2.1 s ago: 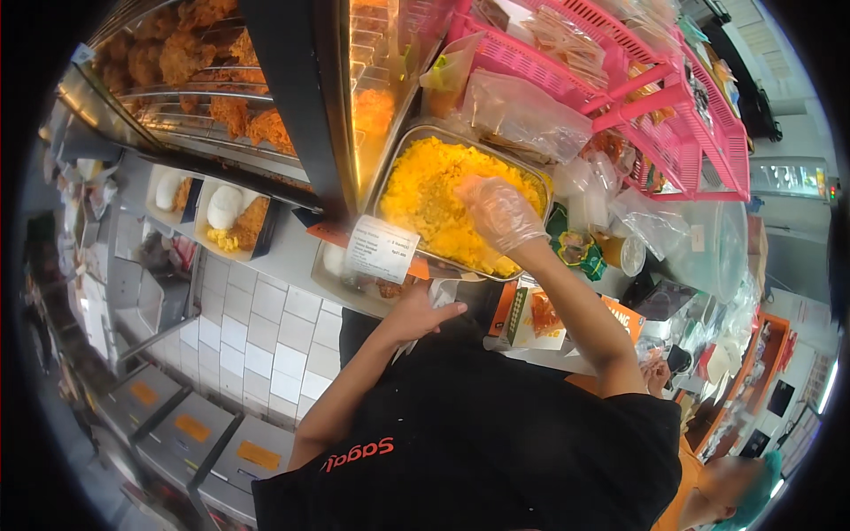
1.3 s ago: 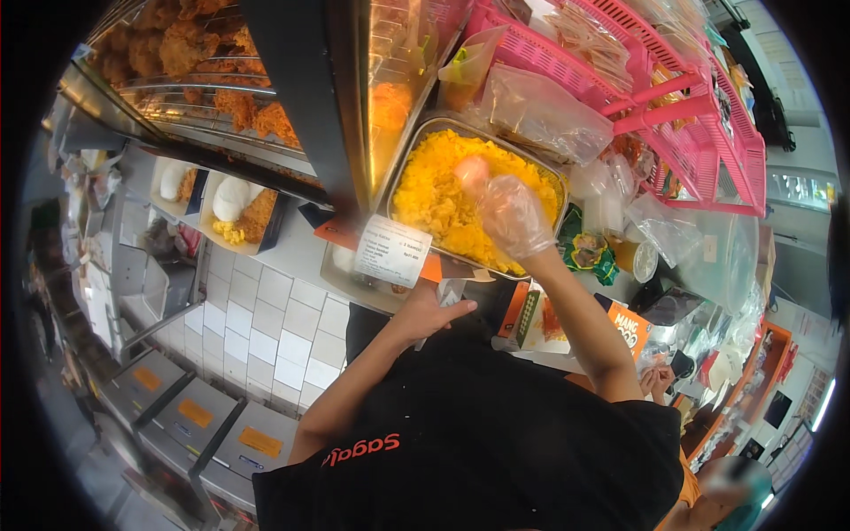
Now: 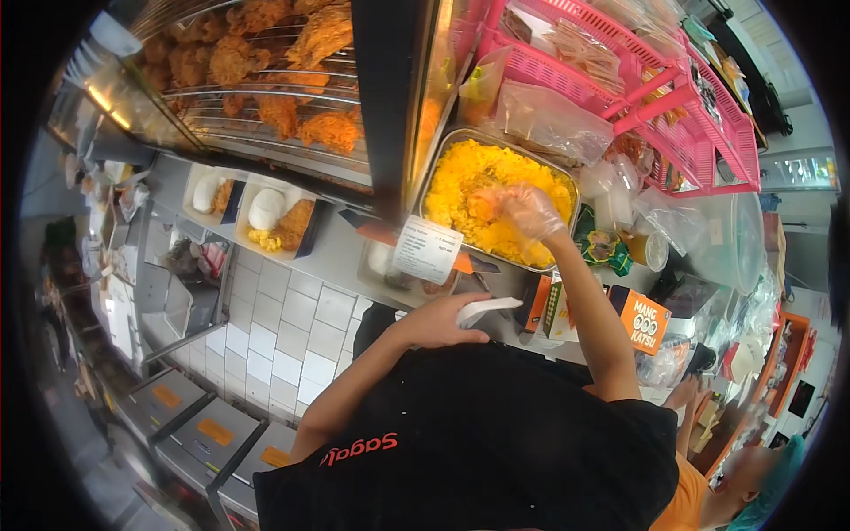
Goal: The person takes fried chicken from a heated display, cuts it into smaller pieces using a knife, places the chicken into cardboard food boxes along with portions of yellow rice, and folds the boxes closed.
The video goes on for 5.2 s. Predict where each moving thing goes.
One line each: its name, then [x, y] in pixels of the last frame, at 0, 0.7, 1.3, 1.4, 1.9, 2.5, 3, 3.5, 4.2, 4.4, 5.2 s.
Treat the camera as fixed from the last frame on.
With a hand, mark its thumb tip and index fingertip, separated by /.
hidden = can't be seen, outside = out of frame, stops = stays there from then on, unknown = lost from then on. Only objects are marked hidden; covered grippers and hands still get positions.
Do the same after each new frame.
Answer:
small pink plastic scoop: [483, 206] [534, 194] [219, 197] [222, 194] [218, 196] [223, 206] [540, 219] [472, 226] [505, 226] [526, 225] [210, 202]
white paper order receipt: [483, 311] [257, 267] [233, 174] [240, 172] [240, 178] [210, 192] [202, 196] [193, 203] [196, 203] [195, 205] [235, 181]
left hand: [485, 339]/[487, 295] [236, 296]/[244, 264] [216, 205]/[202, 179] [220, 206]/[212, 183] [215, 199]/[212, 193] [201, 197]/[202, 193] [198, 203]/[202, 200] [199, 204]/[198, 204] [200, 203]/[198, 207] [200, 205]/[198, 210] [210, 195]/[213, 193]
right hand: [496, 198]/[490, 207] [552, 204]/[546, 201] [226, 197]/[233, 200] [228, 197]/[235, 200] [222, 225]/[218, 215] [229, 230]/[234, 222] [522, 226]/[529, 222] [485, 224]/[492, 228] [512, 223]/[511, 229] [549, 217]/[540, 224] [209, 229]/[208, 215]

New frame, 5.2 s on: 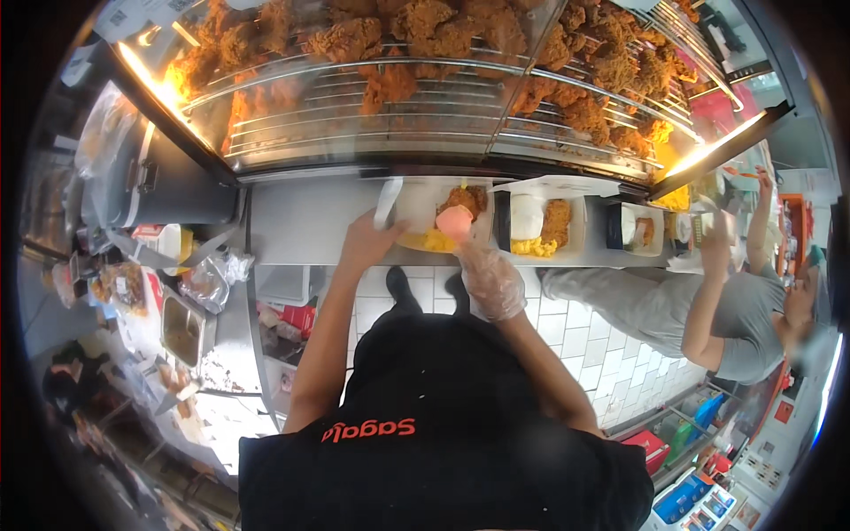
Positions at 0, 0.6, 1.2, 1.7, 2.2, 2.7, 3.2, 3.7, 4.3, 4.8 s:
small pink plastic scoop: [454, 223] [732, 194] hidden hidden hidden hidden hidden hidden hidden hidden
white paper order receipt: [386, 203] [361, 209] [510, 237] [521, 209] [555, 213] stops
white paper order receipt: outside outside outside outside outside outside hidden outside [707, 17] [578, 55]
left hand: [406, 221]/[390, 220] [384, 212]/[382, 205] [490, 260]/[480, 253] [436, 228]/[419, 215] [469, 241]/[461, 220] [431, 239]/[431, 221] [428, 229]/[427, 210] [430, 231]/[429, 216] [453, 232]/[451, 219] [457, 237]/[458, 210]
right hand: [466, 257]/[461, 240] [734, 221]/[722, 216] [539, 235]/[538, 221] [523, 234]/[552, 219] [562, 212]/[573, 203] outside outside outside [726, 18]/[708, 6] [589, 142]/[588, 149]

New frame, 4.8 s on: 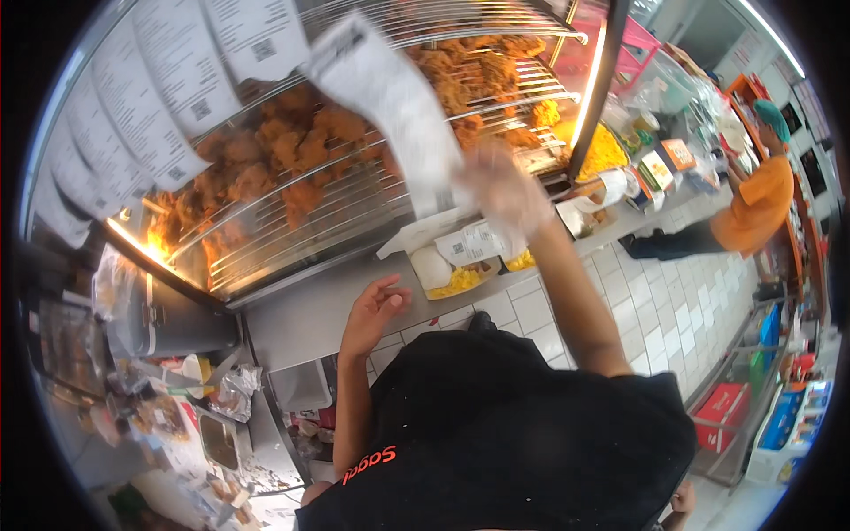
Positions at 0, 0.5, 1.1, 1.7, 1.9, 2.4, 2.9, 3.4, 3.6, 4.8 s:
white paper order receipt: [396, 113] [304, 316] [229, 357] [259, 306] [294, 276] [531, 340] [524, 301] [354, 373] [284, 444] [187, 488]
left hand: [399, 297]/[398, 276] [275, 281]/[315, 232] [200, 316]/[221, 261] [216, 250]/[275, 184] [265, 248]/[327, 189] [518, 354]/[529, 309] [524, 331]/[528, 292] [406, 318]/[354, 269] [310, 421]/[264, 383] [185, 482]/[183, 473]
right hand: [454, 170]/[462, 175] [406, 335]/[402, 328] [361, 361]/[352, 357] [402, 348]/[397, 335] [416, 347]/[410, 317] [595, 296]/[613, 233] [559, 261]/[554, 268] [456, 270]/[452, 268] [392, 315]/[382, 310] [143, 367]/[141, 362]

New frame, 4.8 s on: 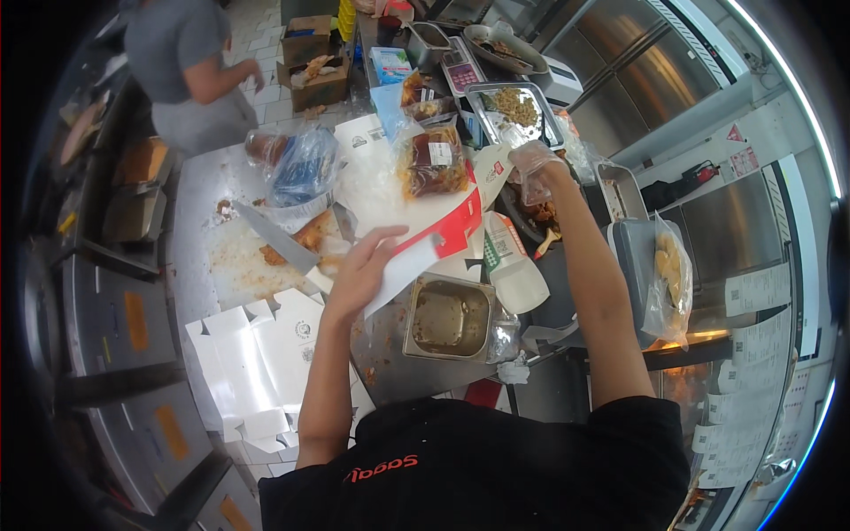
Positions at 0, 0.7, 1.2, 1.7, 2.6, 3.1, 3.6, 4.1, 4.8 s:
white paper order receipt: [402, 271] [465, 128] [445, 369] [537, 467] [493, 511] [516, 523] [555, 479] [496, 494] [485, 503]
red and white foldable cardboard food box: [445, 223] [491, 133] [567, 311] [579, 490] [520, 511] outside [549, 511] [552, 485] [535, 501]
left hand: [393, 242]/[398, 229] [465, 97]/[467, 113] [444, 360]/[434, 358] [537, 475]/[553, 447] [533, 508]/[534, 499] [528, 524]/[530, 515] [552, 485]/[571, 471] [502, 490]/[523, 481] [511, 493]/[508, 485]
right hand: [519, 171]/[522, 168] [649, 128]/[643, 120] [607, 410]/[619, 389] outside/[601, 525] outside outside outside [516, 523]/[520, 513] [514, 529]/[508, 526]

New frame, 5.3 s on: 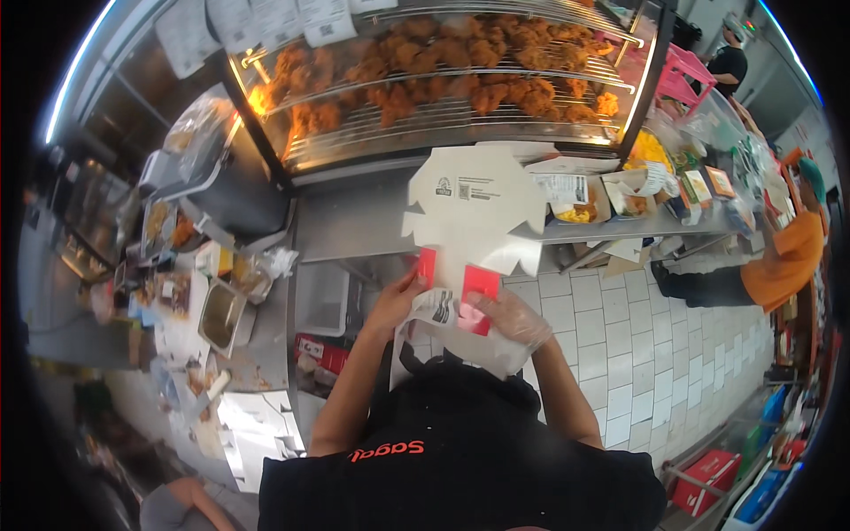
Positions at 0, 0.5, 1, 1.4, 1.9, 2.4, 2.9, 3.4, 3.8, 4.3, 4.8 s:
white paper order receipt: [430, 312] [421, 319] [427, 331] [401, 372] [381, 354] [391, 343] [406, 328] [396, 294] [372, 301] hidden hidden
red and white foldable cardboard food box: [471, 246] [436, 238] [432, 231] [452, 258] [421, 300] [426, 295] [384, 220] [321, 256] [339, 240] [302, 217] [324, 248]
left hand: [420, 281]/[426, 280] [411, 287]/[415, 283] [420, 307]/[421, 304] [397, 352]/[405, 322] [388, 276]/[396, 269] [397, 274]/[401, 278] [413, 274]/[416, 260] [385, 257]/[383, 252] [371, 254]/[365, 244] [390, 260]/[386, 257] [405, 271]/[399, 259]
right hand: [478, 298]/[476, 289] [476, 301]/[477, 304] [462, 300]/[463, 279] [500, 245]/[499, 247] [466, 283]/[477, 239] [460, 268]/[463, 243] [421, 230]/[418, 199] [435, 275]/[416, 231] [406, 295]/[390, 274] [412, 286]/[407, 267] [419, 261]/[404, 231]

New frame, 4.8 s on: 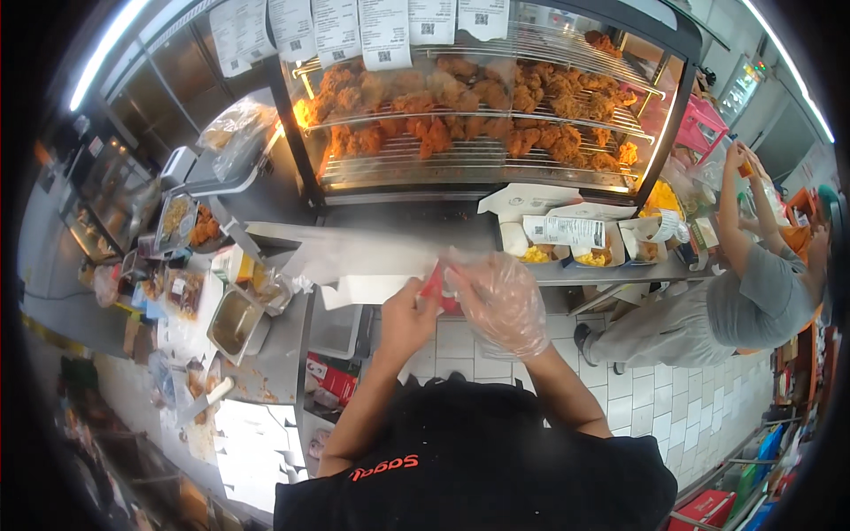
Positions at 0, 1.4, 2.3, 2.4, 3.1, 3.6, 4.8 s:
white paper order receipt: hidden [423, 348] hidden hidden [366, 348] hidden [198, 380]
red and white foldable cardboard food box: [365, 265] [411, 251] [395, 297] [394, 300] [389, 276] [393, 304] [454, 226]
left hand: [437, 298]/[432, 286] [408, 276]/[411, 267] [439, 285]/[439, 274] [442, 286]/[442, 275] [442, 283]/[440, 276] [441, 293]/[443, 295] [216, 360]/[201, 342]
right hand: [462, 289]/[455, 259] [450, 324]/[456, 261] [454, 305]/[455, 302] [457, 301]/[460, 297] [475, 287]/[473, 280] [457, 296]/[458, 288] [466, 279]/[471, 272]

